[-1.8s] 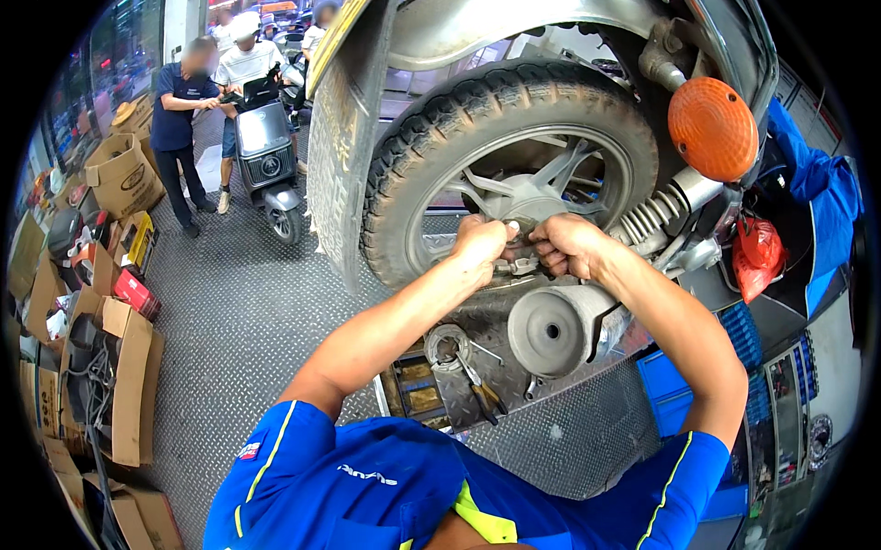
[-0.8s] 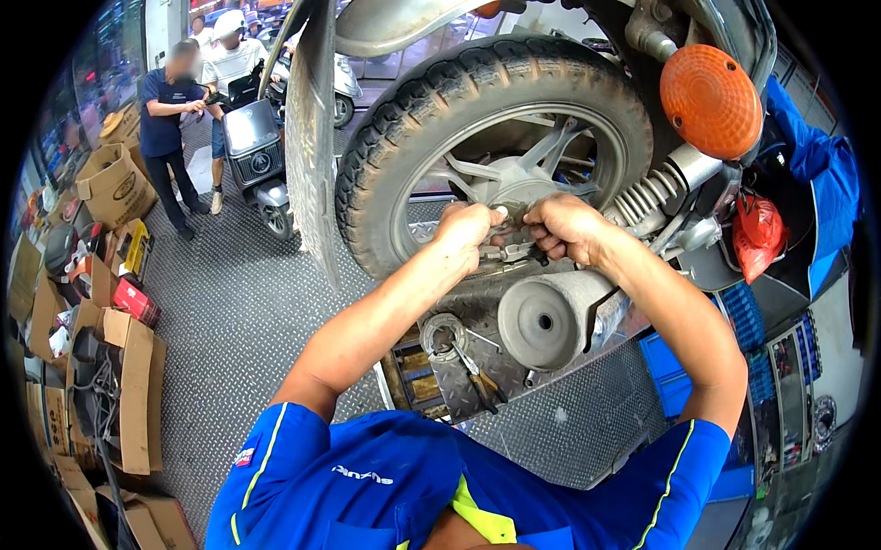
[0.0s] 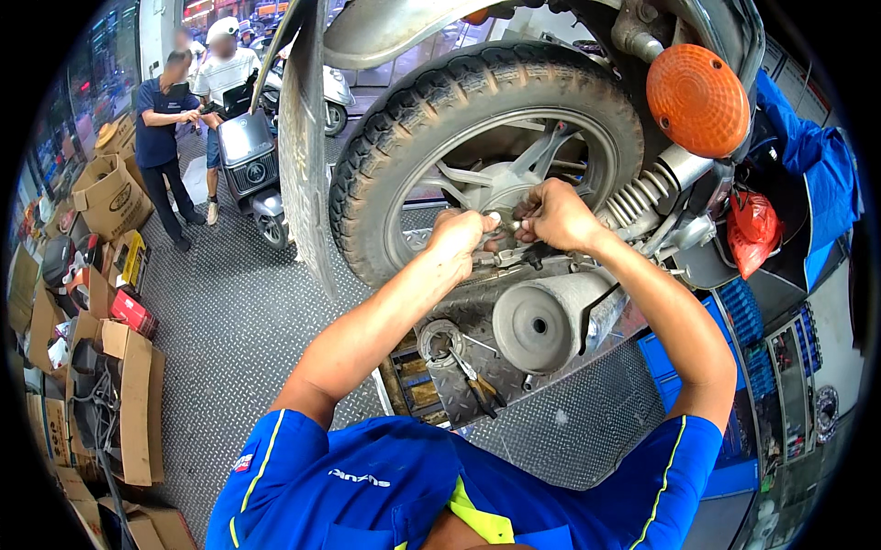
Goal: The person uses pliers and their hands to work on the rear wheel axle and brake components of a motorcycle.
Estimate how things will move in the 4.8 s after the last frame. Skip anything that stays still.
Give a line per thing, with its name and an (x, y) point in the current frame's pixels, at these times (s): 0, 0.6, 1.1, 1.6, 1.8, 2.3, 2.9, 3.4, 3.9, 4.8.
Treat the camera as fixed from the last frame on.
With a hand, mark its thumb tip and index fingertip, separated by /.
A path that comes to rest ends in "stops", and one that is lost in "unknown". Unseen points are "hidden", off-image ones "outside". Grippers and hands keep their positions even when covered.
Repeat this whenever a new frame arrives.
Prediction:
right hand: (526, 219)/(518, 217) (522, 229)/(517, 219) stops

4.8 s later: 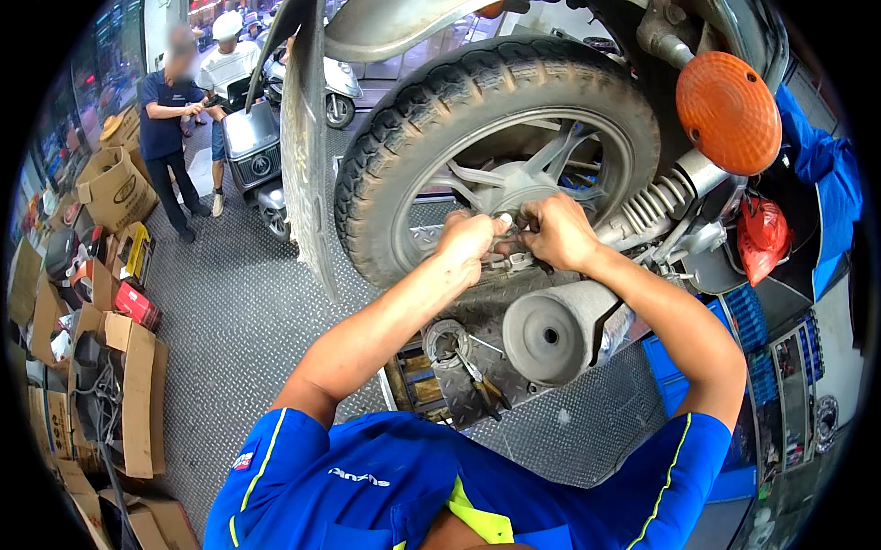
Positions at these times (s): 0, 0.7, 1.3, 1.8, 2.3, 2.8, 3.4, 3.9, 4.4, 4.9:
left hand: (507, 221)/(508, 223) (505, 219)/(503, 221) (505, 219)/(501, 221) (504, 219)/(498, 222) (505, 219)/(504, 222) (503, 218)/(502, 220) (505, 218)/(503, 223) (504, 218)/(502, 222) (501, 220)/(487, 222) (501, 225)/(493, 216)

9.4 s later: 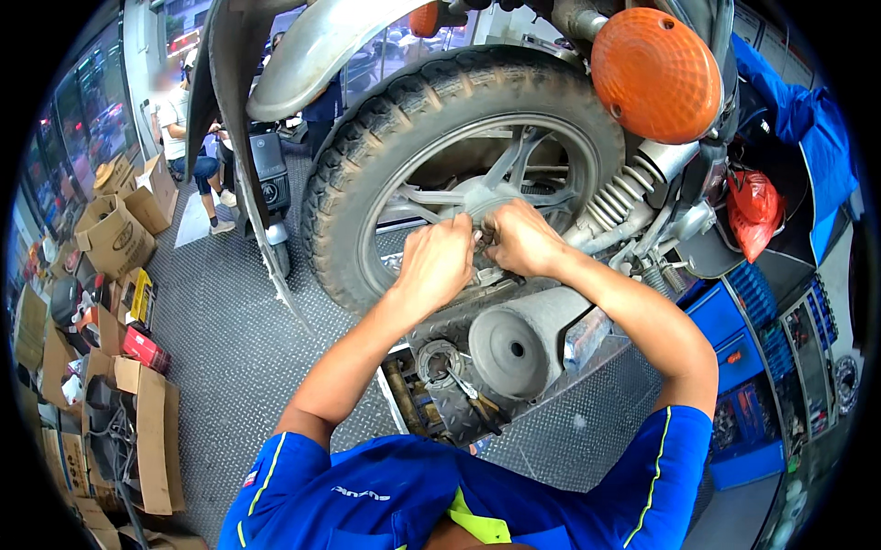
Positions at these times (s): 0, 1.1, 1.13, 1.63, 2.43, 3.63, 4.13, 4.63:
left hand: (470, 238)/(459, 237) (464, 247)/(464, 237) (462, 249)/(465, 237) (470, 241)/(463, 235) (458, 229)/(425, 232) (481, 236)/(466, 232) (478, 229)/(470, 230) (483, 229)/(460, 225)

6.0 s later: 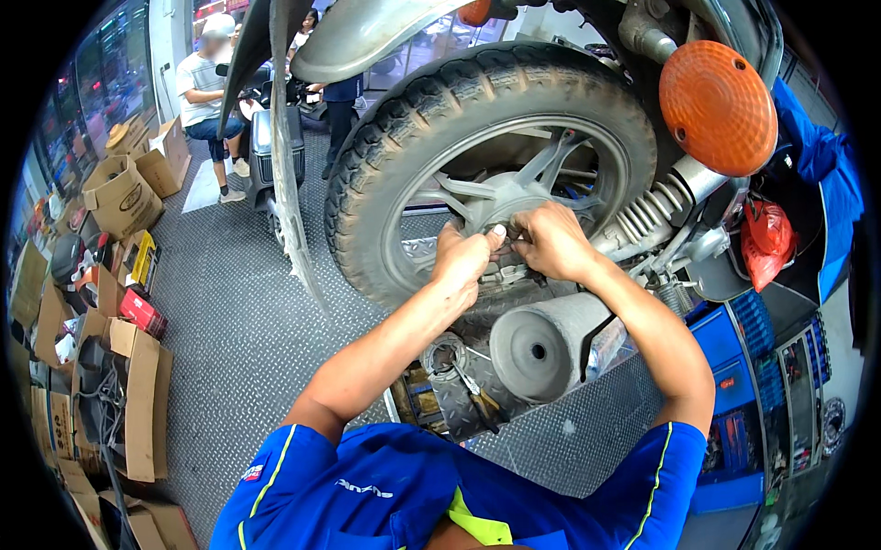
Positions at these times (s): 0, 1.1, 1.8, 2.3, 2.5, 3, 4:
small metal brake arm: (505, 243) (500, 245) (492, 249) (476, 252) (458, 251) (455, 252) (472, 251)
left hand: (503, 228)/(490, 220) (499, 227)/(493, 222) (492, 228)/(486, 223) (482, 229)/(478, 229) (476, 228)/(473, 230) (472, 225)/(476, 233) (472, 228)/(434, 223)
right hand: (523, 245)/(525, 234) (515, 233)/(519, 240) (568, 439)/(559, 428) (442, 307)/(435, 306) (458, 292)/(438, 295) (448, 293)/(433, 292) (461, 281)/(474, 243)

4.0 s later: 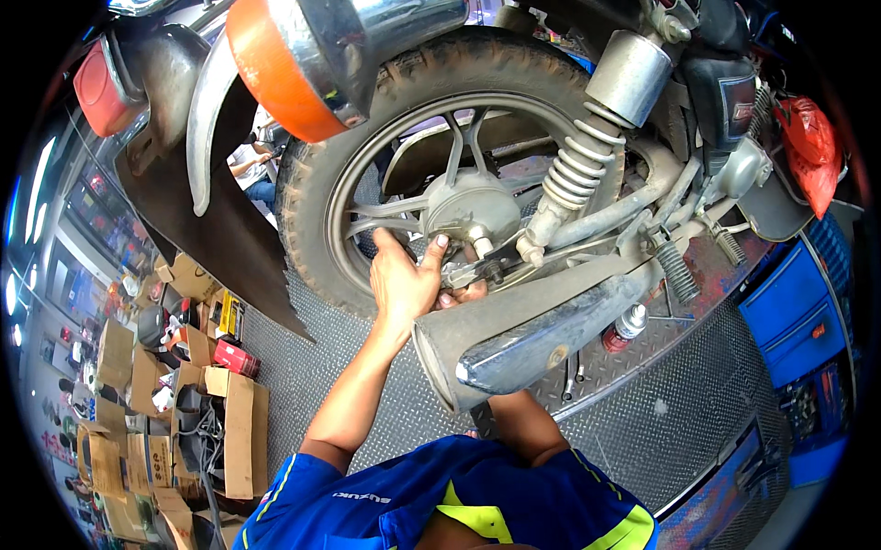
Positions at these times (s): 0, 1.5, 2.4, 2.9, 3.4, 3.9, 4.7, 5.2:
left hand: (432, 238)/(397, 243) (438, 238)/(426, 238) (440, 244)/(434, 238) (440, 242)/(433, 234) (440, 233)/(429, 236) (445, 234)/(440, 229) (448, 233)/(437, 238) (435, 240)/(424, 245)
right hand: (444, 288)/(462, 245) (460, 285)/(458, 257) (450, 290)/(469, 253) (477, 281)/(462, 258) (471, 272)/(450, 256) (465, 255)/(450, 245) (481, 256)/(459, 244) (488, 357)/(497, 332)

